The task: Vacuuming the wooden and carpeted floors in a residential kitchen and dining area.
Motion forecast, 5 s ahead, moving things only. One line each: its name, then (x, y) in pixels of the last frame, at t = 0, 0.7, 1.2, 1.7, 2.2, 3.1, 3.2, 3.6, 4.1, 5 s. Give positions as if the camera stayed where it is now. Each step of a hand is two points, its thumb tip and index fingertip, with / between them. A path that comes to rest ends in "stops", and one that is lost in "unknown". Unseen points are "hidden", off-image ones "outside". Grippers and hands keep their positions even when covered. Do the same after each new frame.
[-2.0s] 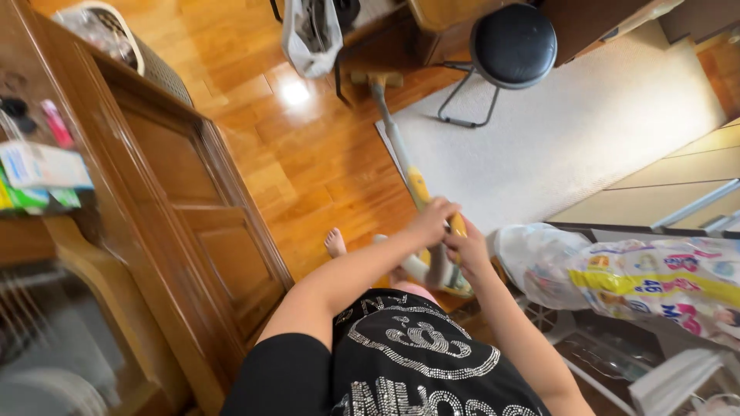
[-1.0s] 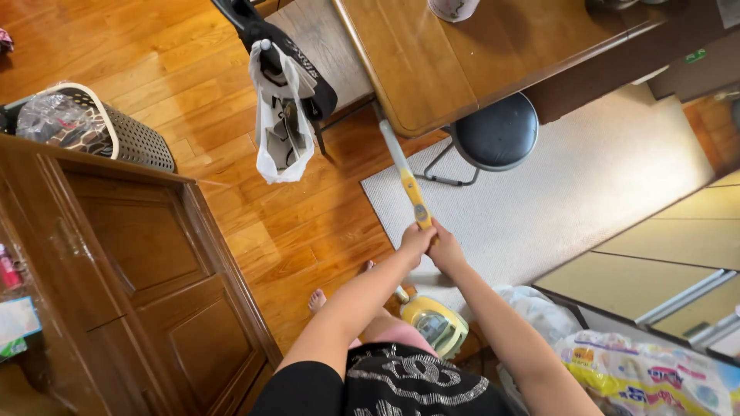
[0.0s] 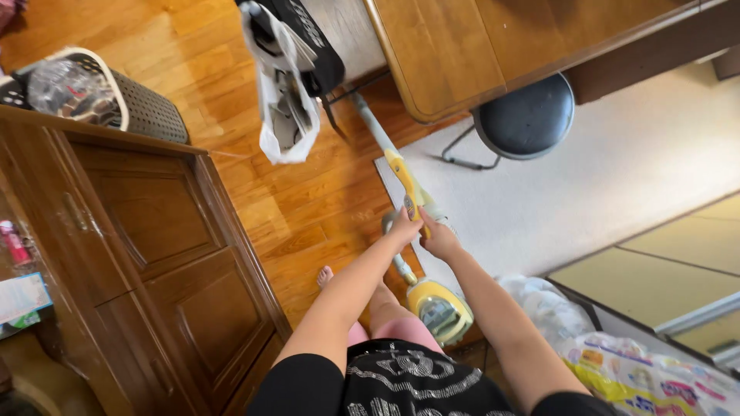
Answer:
yellow and grey vacuum cleaner: (395, 162) (414, 272) (309, 311) (246, 223) (167, 131) (93, 11) (117, 26) (184, 38) outside outside
left hand: (423, 220)/(413, 214) (358, 287)/(362, 276) (320, 320)/(321, 304) (295, 260)/(305, 262) (206, 171)/(224, 175) (147, 34)/(156, 41) (190, 56)/(199, 67) (267, 54)/(286, 80) outside outside
right hand: (422, 241)/(420, 205) (452, 378)/(456, 330) (368, 372)/(367, 337) (266, 291)/(270, 258) (176, 200)/(186, 166) (121, 52)/(120, 40) (147, 65)/(153, 60) (210, 66)/(218, 59) outside outside

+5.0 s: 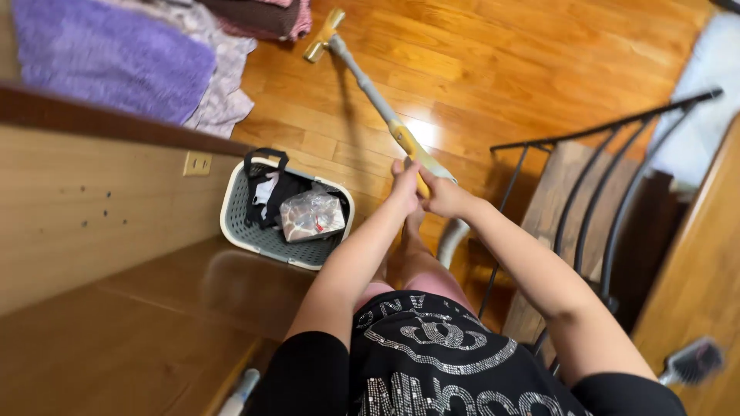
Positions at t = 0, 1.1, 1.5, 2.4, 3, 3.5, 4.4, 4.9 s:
yellow and grey vacuum cleaner: (398, 131) (363, 107) (425, 71) outside outside outside outside outside
left hand: (417, 161)/(409, 162) (404, 114)/(408, 115) (515, 78)/(520, 97) outside outside outside outside outside
right hand: (422, 203)/(415, 162) (426, 135)/(403, 101) (518, 104)/(514, 79) outside outside outside outside outside

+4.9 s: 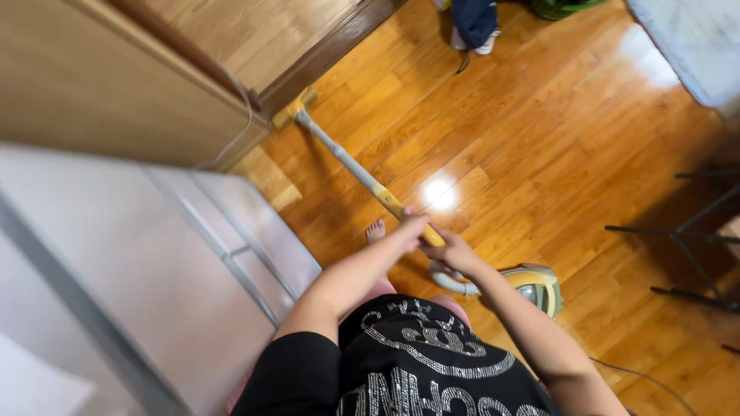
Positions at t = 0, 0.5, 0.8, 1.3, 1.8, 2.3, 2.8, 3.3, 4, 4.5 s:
yellow and grey vacuum cleaner: (385, 198) (425, 187) (423, 132) (500, 297) (523, 264) (552, 146) (545, 143) (493, 210) (551, 174) (634, 82)
left hand: (431, 223)/(419, 212) (476, 230)/(469, 221) (437, 157)/(434, 147) (534, 385)/(535, 392) (533, 320)/(522, 302) (519, 188)/(506, 176) (545, 198)/(529, 194) (485, 277)/(475, 282) (534, 231)/(524, 227) (605, 121)/(598, 115)
right hand: (425, 254)/(418, 232) (458, 253)/(459, 230) (438, 192)/(441, 160) (523, 411)/(535, 381) (517, 337)/(527, 318) (522, 191)/(543, 177) (538, 198)/(547, 183) (480, 280)/(492, 264) (545, 221)/(540, 215) (600, 110)/(609, 110)

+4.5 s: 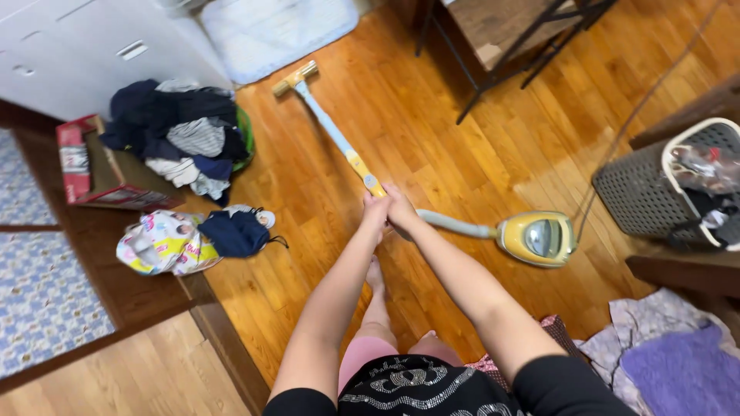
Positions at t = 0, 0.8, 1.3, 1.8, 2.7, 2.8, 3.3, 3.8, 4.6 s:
yellow and grey vacuum cleaner: (357, 164) (558, 374) (546, 269) (595, 248) (597, 131) (620, 139) (713, 147) (716, 152) (583, 54)
black metal chair with wooden seat: (503, 29) (503, 29) (503, 29) (503, 29) (507, 7) (512, 3) (512, 12) (487, 41) (420, 82)
left hand: (390, 196)/(380, 192) outside (579, 330)/(563, 337) (506, 173)/(502, 170) outside/(560, 2) outside outside/(563, 11) (571, 57)/(525, 71) (499, 127)/(467, 143)
right hand: (379, 198)/(378, 183) outside (568, 337)/(559, 336) (659, 330)/(644, 317) (630, 188)/(618, 188) (673, 202)/(661, 200) outside outside (614, 95)/(605, 84)

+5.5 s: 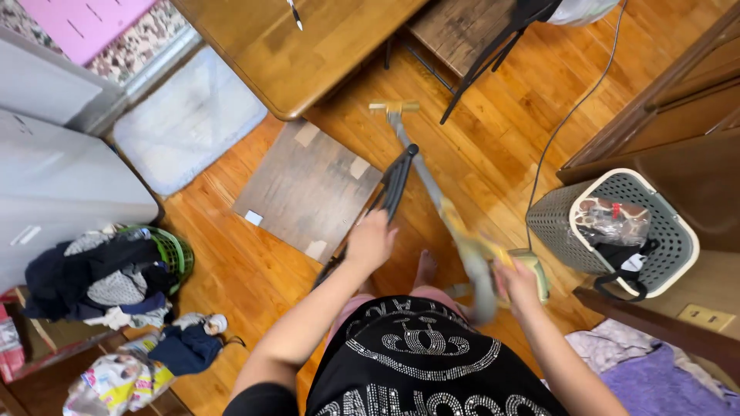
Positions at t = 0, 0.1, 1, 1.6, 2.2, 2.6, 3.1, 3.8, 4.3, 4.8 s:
yellow and grey vacuum cleaner: (449, 213) (438, 192) (436, 147) (447, 138) (466, 238) (466, 281) (472, 255) (506, 275) (506, 255) (503, 181)
black metal chair with wooden seat: (314, 194) (313, 195) (313, 192) (319, 187) (320, 190) (314, 191) (318, 188) (349, 149) (375, 111) (394, 90)
left hand: (395, 230)/(384, 221) (396, 222)/(387, 212) (392, 225)/(392, 207) (388, 224)/(389, 206) (389, 223)/(393, 205) (374, 212)/(381, 211) (364, 243)/(368, 225) (414, 219)/(412, 188) (452, 146)/(452, 130) (456, 98)/(450, 97)
right hand: (497, 262)/(495, 263) (479, 232)/(481, 240) (450, 189)/(452, 182) (452, 187)/(464, 170) (496, 319)/(502, 295) (518, 374)/(512, 362) (476, 319)/(484, 309) (517, 363)/(524, 345) (502, 338)/(516, 324) (493, 230)/(506, 225)

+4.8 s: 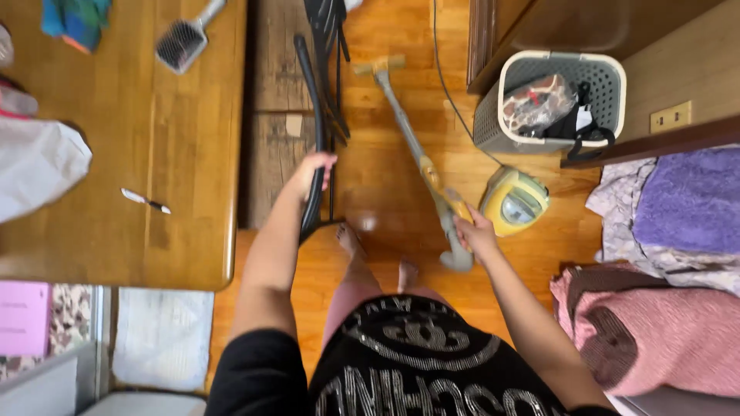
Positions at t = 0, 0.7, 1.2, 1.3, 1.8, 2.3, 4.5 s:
yellow and grey vacuum cleaner: (429, 173) (471, 270) (469, 291) (467, 293) (492, 348) (568, 412) (646, 234)
black metal chair with wooden seat: (287, 168) (274, 135) stops
left hand: (334, 154)/(330, 152) (371, 240)/(363, 207) (385, 348)/(384, 320) (368, 381)/(365, 355) (394, 401)/(382, 379) outside (498, 141)/(490, 137)
right hand: (456, 221)/(462, 202) (519, 344)/(519, 320) (506, 359)/(504, 335) (501, 351)/(498, 326) (532, 407)/(523, 378) outside outside

